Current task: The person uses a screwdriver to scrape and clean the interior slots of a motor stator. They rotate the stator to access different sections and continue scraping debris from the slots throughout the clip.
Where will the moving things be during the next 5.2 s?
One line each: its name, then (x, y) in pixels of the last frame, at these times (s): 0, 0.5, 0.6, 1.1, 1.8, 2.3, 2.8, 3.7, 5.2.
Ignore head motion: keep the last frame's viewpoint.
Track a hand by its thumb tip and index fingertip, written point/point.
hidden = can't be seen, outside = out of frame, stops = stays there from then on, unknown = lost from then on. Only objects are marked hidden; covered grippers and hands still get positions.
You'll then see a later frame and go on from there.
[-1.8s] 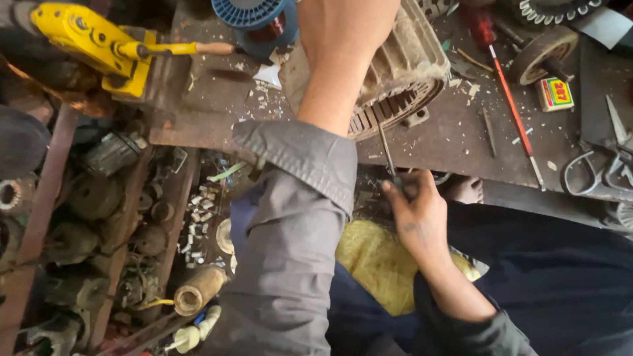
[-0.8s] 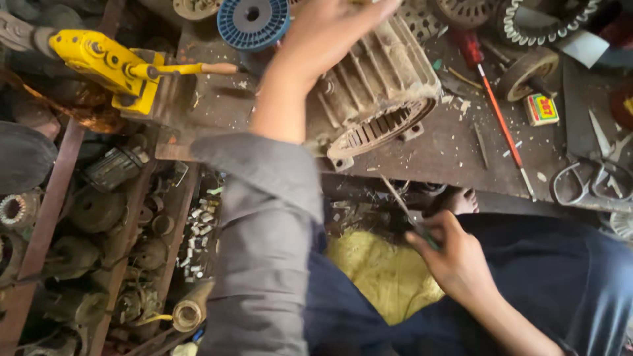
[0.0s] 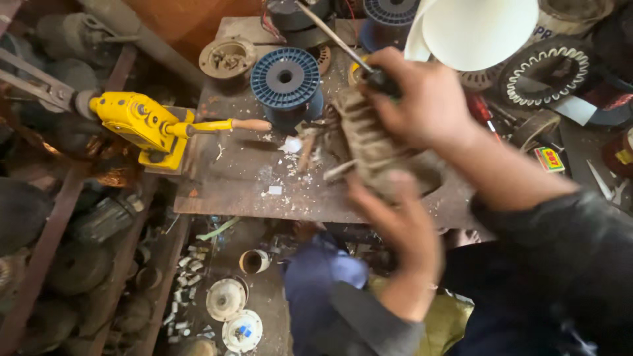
ribbed metal motor stator: (384, 146) (405, 129) stops
green-handled screwdriver: (368, 69) (421, 40) (421, 38) (426, 37) (434, 41) (437, 42) hidden hidden (532, 190)
left hand: (397, 174)/(362, 164) (397, 181)/(388, 173) (389, 175)/(372, 164) (389, 167)/(380, 164) (342, 250)/(340, 215) (377, 164)/(369, 157) (384, 162)/(373, 161) (374, 266)/(372, 253) (343, 138)/(327, 112)
right hand: (368, 86)/(375, 67) (407, 56)/(400, 61) (405, 53)/(400, 55) (409, 50)/(403, 54) (408, 47)/(404, 47) (407, 43)/(407, 43) unknown

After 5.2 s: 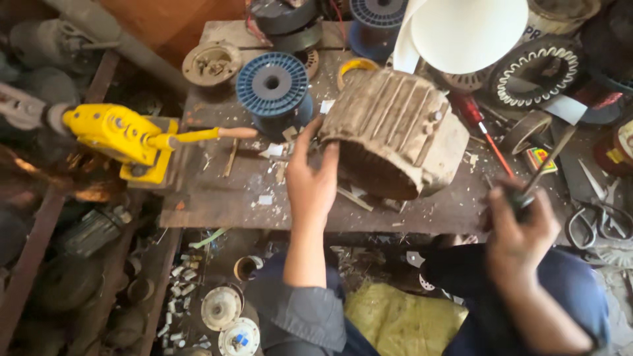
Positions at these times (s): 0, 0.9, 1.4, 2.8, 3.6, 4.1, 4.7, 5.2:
ribbed metal motor stator: (393, 133) (391, 132) (392, 136) (392, 136) (394, 155) (398, 155) stops
green-handled screwdriver: (525, 192) (456, 173) (456, 171) (463, 183) (461, 170) (473, 194) (519, 216) (487, 211)
left hand: (334, 144)/(316, 118) (350, 135)/(352, 132) (332, 212)/(312, 201) (267, 166)/(280, 131) (354, 189)/(315, 157) (355, 179)/(316, 153) (385, 184)/(379, 155) (399, 184)/(394, 179)
right hand: (494, 184)/(500, 170) (441, 180)/(438, 166) (441, 180)/(441, 165) (444, 193)/(453, 173) (434, 192)/(452, 147) (455, 203)/(470, 170) (498, 222)/(510, 198) (472, 217)/(475, 196)

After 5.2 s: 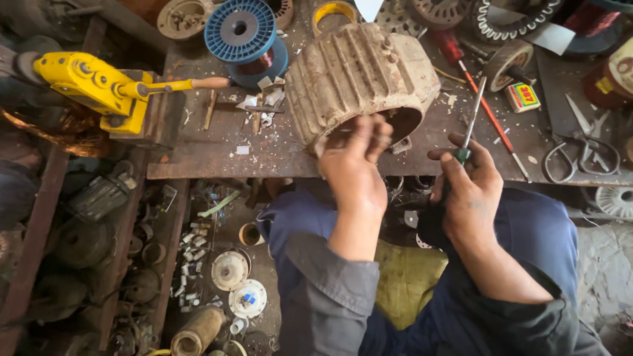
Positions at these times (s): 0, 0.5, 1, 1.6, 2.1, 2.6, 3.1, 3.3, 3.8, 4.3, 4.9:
ribbed metal motor stator: (361, 89) (361, 89) (361, 89) (361, 89) (361, 89) (361, 89) (361, 89) (361, 89) (361, 89) (377, 85) (391, 87)
green-handled screwdriver: (464, 150) (471, 153) (461, 175) (399, 167) (402, 176) (409, 181) (397, 149) (396, 149) (395, 148) (399, 185) (401, 181)
left hand: (370, 124)/(366, 120) (394, 171)/(366, 126) (409, 209)/(404, 182) (398, 152)/(397, 135) (396, 155)/(392, 132) (401, 156)/(399, 137) (397, 155)/(392, 130) (406, 161)/(389, 141) (394, 159)/(388, 162) (404, 47)/(365, 5) (401, 59)/(378, 26)
right hand: (447, 156)/(454, 137) (453, 161)/(461, 140) (444, 189)/(460, 160) (404, 199)/(404, 162) (406, 202)/(405, 168) (412, 202)/(411, 170) (418, 198)/(411, 171) (417, 199)/(412, 173) (411, 196)/(407, 170) (408, 205)/(412, 181) (397, 189)/(402, 166)

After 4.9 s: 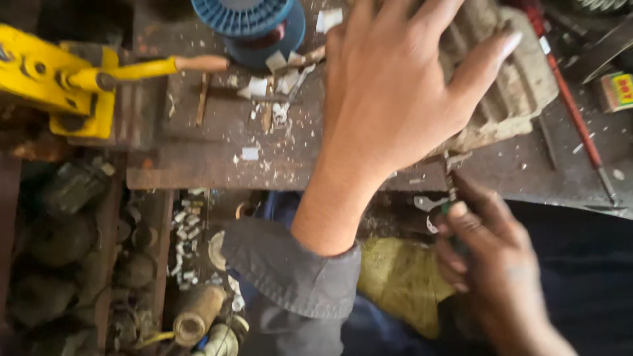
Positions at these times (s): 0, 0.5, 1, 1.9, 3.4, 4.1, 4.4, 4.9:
ribbed metal motor stator: (465, 79) (462, 74) (461, 69) (432, 86) stops
green-handled screwdriver: (451, 194) (450, 177) (450, 162) (473, 194) (448, 155) stops
left hand: (505, 45)/outside (507, 44)/outside (496, 27)/outside (347, 52)/(343, 33) (454, 165)/(466, 153) (459, 164)/(464, 151) (454, 167)/(456, 154) (455, 165)/(455, 157)
right hand: (448, 207)/(449, 172) (461, 186)/(450, 157) (461, 161)/(445, 155) (470, 222)/(484, 188) (454, 220)/(468, 185) (455, 217)/(472, 183) stops

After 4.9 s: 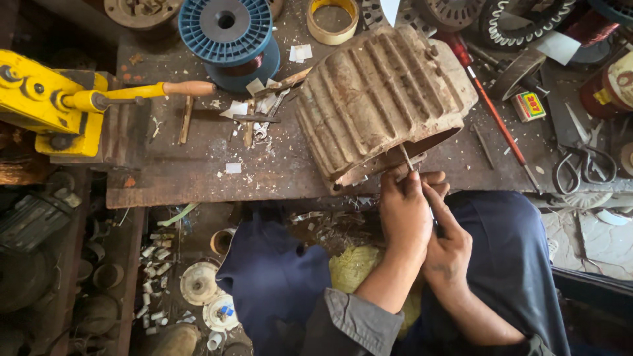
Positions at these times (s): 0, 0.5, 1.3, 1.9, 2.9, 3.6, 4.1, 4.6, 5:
ribbed metal motor stator: (384, 105) (384, 105) (384, 105) (406, 91) (382, 104) (382, 104) (382, 104) (382, 104) (404, 92)
green-handled screwdriver: (408, 162) (409, 160) (432, 177) (409, 166) (423, 192) (419, 186) (421, 182) (416, 177) (417, 170)
left hand: (413, 173)/(412, 167) (413, 173)/(414, 167) (424, 172)/(413, 166) (379, 117)/(358, 78) (402, 176)/(389, 165) (413, 168)/(391, 151) (413, 165)/(391, 152) (367, 176)/(350, 176) (372, 97)/(331, 56)
right hand: (418, 217)/(430, 188) (417, 215)/(427, 187) (437, 201)/(439, 172) (405, 173)/(418, 149) (416, 210)/(427, 175) (423, 205)/(425, 179) (428, 199)/(428, 173) (417, 187)/(409, 176) (413, 171)/(408, 180)

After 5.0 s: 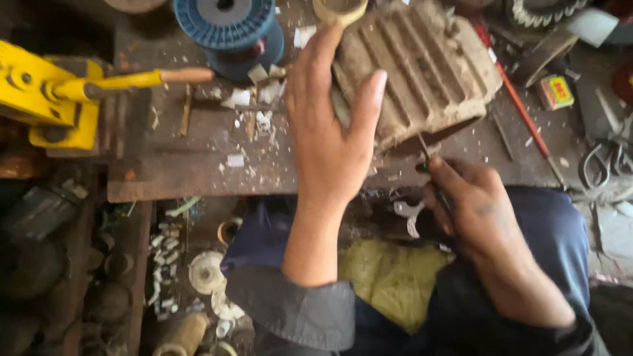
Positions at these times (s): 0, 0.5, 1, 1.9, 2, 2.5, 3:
ribbed metal motor stator: (415, 77) (409, 78) (407, 82) (366, 94) (363, 95) stops
green-handled screwdriver: (428, 161) (422, 153) (418, 149) (409, 154) (407, 155) (419, 179) (434, 220)
left hand: (381, 82)/(335, 37) (373, 84)/(334, 41) (368, 82)/(329, 41) (390, 126)/(378, 120) (385, 126)/(372, 121) (398, 129)/(377, 121) (416, 221)/(405, 223)
right hand: (424, 163)/(418, 172) (415, 155)/(427, 167) (411, 160)/(411, 176) (407, 159)/(397, 173) (405, 163)/(397, 176) (413, 190)/(417, 175) (438, 236)/(445, 217)

